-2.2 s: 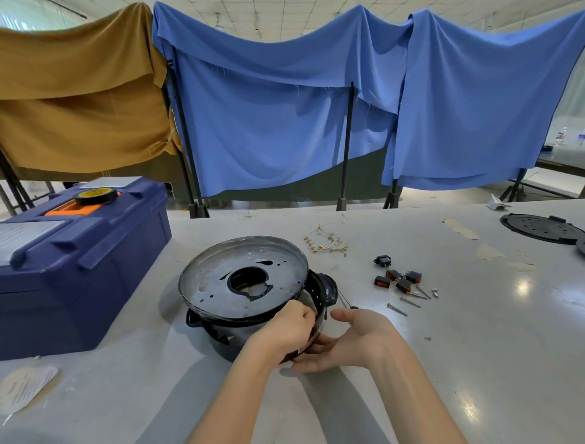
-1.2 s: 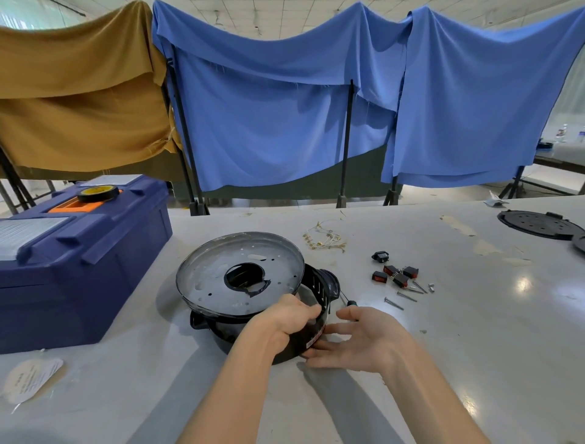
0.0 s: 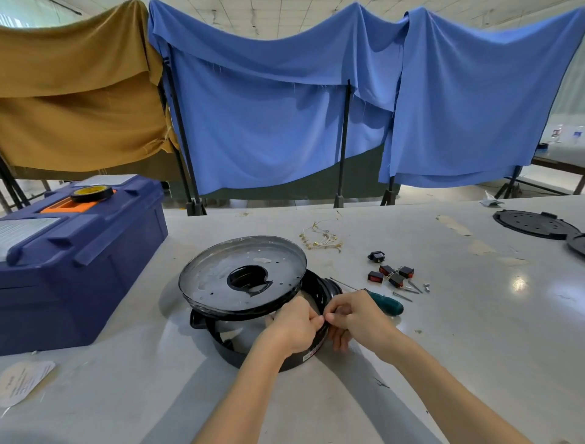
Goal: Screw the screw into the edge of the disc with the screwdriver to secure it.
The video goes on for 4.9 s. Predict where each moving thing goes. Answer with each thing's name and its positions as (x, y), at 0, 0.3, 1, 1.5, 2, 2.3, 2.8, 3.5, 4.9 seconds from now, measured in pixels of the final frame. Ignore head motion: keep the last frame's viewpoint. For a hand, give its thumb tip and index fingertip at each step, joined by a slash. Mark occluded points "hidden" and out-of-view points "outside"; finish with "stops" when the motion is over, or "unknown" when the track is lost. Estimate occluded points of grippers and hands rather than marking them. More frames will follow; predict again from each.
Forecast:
perforated gray metal disc: (242, 276) (242, 276) (250, 277) (268, 290) (265, 301) (264, 299) (263, 302) (267, 309) (264, 300)
teal-handled screwdriver: (373, 298) (373, 298) (367, 291) (362, 274) (345, 281) (342, 281) (345, 290) (346, 290) (382, 266)
left hand: (321, 316)/(309, 332) (314, 316)/(305, 335) (266, 339)/(274, 301) (287, 337)/(304, 305) (304, 339)/(301, 320) (306, 302)/(302, 320) (307, 312)/(293, 297) (302, 332)/(301, 297) (316, 290)/(324, 273)
right hand: (329, 316)/(327, 325) (329, 317)/(324, 322) (368, 292)/(365, 283) (364, 279)/(357, 275) (330, 280)/(331, 285) (333, 279)/(331, 290) (336, 290)/(336, 290) (336, 286)/(337, 289) (377, 275)/(378, 279)

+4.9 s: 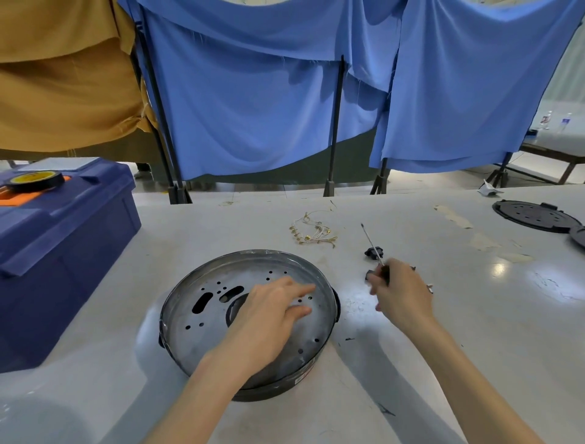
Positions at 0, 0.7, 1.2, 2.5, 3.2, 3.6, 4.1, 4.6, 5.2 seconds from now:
perforated gray metal disc: (248, 318) (250, 319) (250, 322) (237, 298) (234, 296) (236, 301) (241, 306) stops
teal-handled screwdriver: (384, 269) (344, 271) (336, 283) (323, 255) (319, 251) (322, 258) (328, 261) stops
long silver screw: hidden (297, 315) (302, 337) (299, 308) hidden hidden hidden hidden hidden
left hand: (309, 300)/(319, 279) (289, 305)/(293, 307) (289, 323)/(299, 328) (284, 295)/(296, 302) (291, 312)/(294, 308) (287, 314)/(302, 316) (299, 320)/(307, 322) stops
right hand: (377, 278)/(380, 283) (316, 272)/(329, 280) (325, 290)/(325, 296) (320, 272)/(330, 277) (316, 270)/(326, 271) (320, 277)/(324, 275) (323, 282)/(329, 283) (327, 279)/(331, 275) (327, 281)/(329, 277)

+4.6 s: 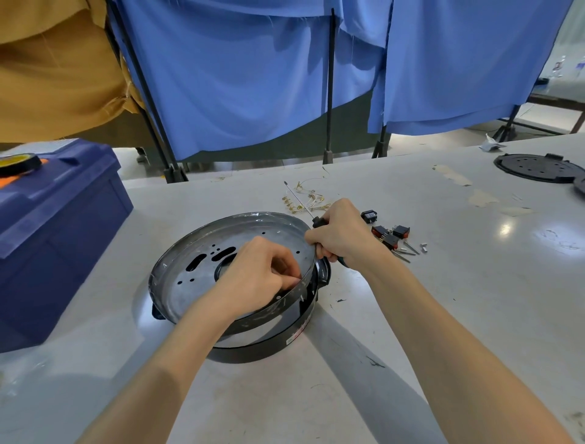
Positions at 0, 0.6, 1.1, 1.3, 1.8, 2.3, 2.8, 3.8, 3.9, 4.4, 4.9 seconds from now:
perforated gray metal disc: (233, 273) (231, 274) (231, 273) (232, 274) (229, 275) (232, 279) (240, 282) (236, 290) (237, 291) (244, 292) (258, 319)
round black plastic base with handles: (244, 317) (244, 317) (244, 317) (244, 317) (244, 317) (244, 317) (244, 317) (240, 317) (241, 317) (247, 316) (254, 346)
teal-handled screwdriver: (318, 222) (319, 224) (318, 223) (319, 223) (318, 223) (321, 229) (332, 237) (328, 251) (328, 249) (329, 246) (336, 246)
left hand: (292, 281)/(298, 281) (289, 281)/(297, 284) (278, 277)/(297, 286) (279, 277)/(298, 283) (280, 278)/(299, 284) (280, 282)/(295, 294) (302, 301)/(310, 301) (274, 248)/(271, 210) (266, 256)/(258, 206) (256, 243)/(241, 229) (254, 261)/(222, 259)
right hand: (315, 244)/(318, 239) (316, 246)/(317, 241) (316, 245)/(319, 240) (317, 244)/(322, 241) (314, 247)/(317, 241) (316, 251)/(317, 245) (323, 257)/(324, 260) (310, 251)/(314, 260) (311, 253)/(316, 261) (312, 252)/(315, 257) (318, 257)/(314, 257)

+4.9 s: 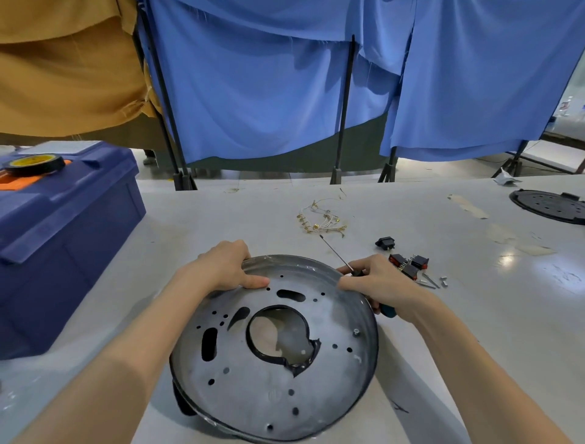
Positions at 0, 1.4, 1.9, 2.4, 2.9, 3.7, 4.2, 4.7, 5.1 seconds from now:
perforated gray metal disc: (274, 346) (279, 357) (277, 357) (278, 356) (283, 358) stops
round black plastic base with handles: (269, 375) (278, 391) stops
teal-handled screwdriver: (357, 274) (382, 264) (384, 269) (371, 275) (372, 282) (374, 281) (382, 285) (381, 283) (376, 280)
long silver screw: (356, 332) (356, 332) (356, 332) (360, 337) (362, 341) (366, 341) stops
left hand: (271, 281)/(238, 277) (357, 351)/(362, 276) (353, 352)/(359, 278) (358, 353)/(359, 279) (386, 312)/(380, 293) (369, 286)/(386, 285) (363, 341)/(367, 333) (386, 304)/(378, 296) (384, 302)/(380, 292)
right hand: (338, 283)/(333, 283) (380, 225)/(373, 218) (378, 221)/(378, 231) (373, 215)/(350, 222) (362, 243)/(358, 237) (381, 250)/(361, 234) (389, 240)/(362, 228) (390, 231)/(363, 239) (354, 259)/(381, 228)

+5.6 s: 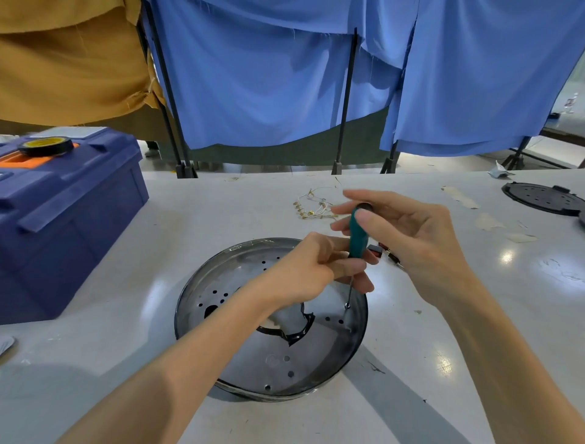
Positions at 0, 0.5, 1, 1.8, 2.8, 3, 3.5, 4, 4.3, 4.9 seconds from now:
teal-handled screwdriver: (356, 252) (357, 252) (351, 251) (345, 251) (343, 252) (347, 251) (354, 252) (354, 251) (345, 253) (354, 253)
left hand: (361, 263)/(373, 264) (362, 262)/(369, 254) (363, 264)/(365, 250) (359, 268)/(357, 256) (344, 268)/(362, 265) (351, 269)/(349, 259) (353, 265)/(359, 251) (357, 264)/(363, 258) (346, 266)/(358, 256) (356, 267)/(364, 257)
right hand: (358, 219)/(345, 203) (354, 220)/(348, 204) (335, 230)/(347, 206) (330, 220)/(340, 203) (332, 222)/(329, 206) (336, 215)/(339, 196) (342, 211)/(347, 199) (338, 211)/(345, 201) (340, 229)/(331, 209) (339, 214)/(345, 211)

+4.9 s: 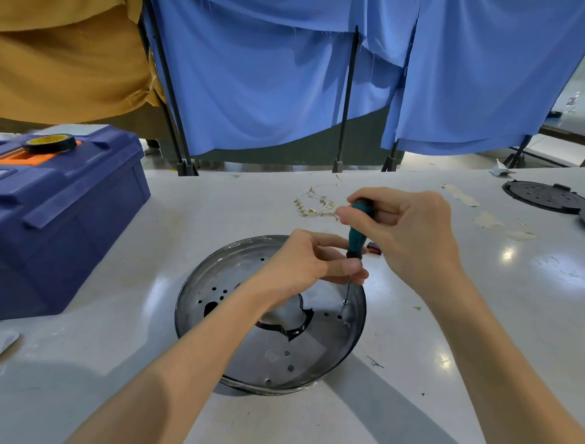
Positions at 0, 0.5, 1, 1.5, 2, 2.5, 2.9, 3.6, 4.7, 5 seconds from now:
left hand: (357, 262)/(364, 253) (359, 264)/(368, 252) (353, 262)/(374, 258) (361, 260)/(371, 251) (356, 258)/(362, 252) (349, 257)/(366, 257) (363, 259)/(372, 262) (342, 311)/(360, 272) (337, 312)/(354, 268) (336, 312)/(356, 264)
right hand: (340, 209)/(346, 207) (342, 210)/(353, 211) (337, 209)/(348, 216) (337, 211)/(349, 214) (338, 215)/(339, 201) (340, 221)/(336, 207) (341, 208)/(353, 206) (338, 205)/(364, 221) (329, 218)/(329, 196) (333, 209)/(352, 214)

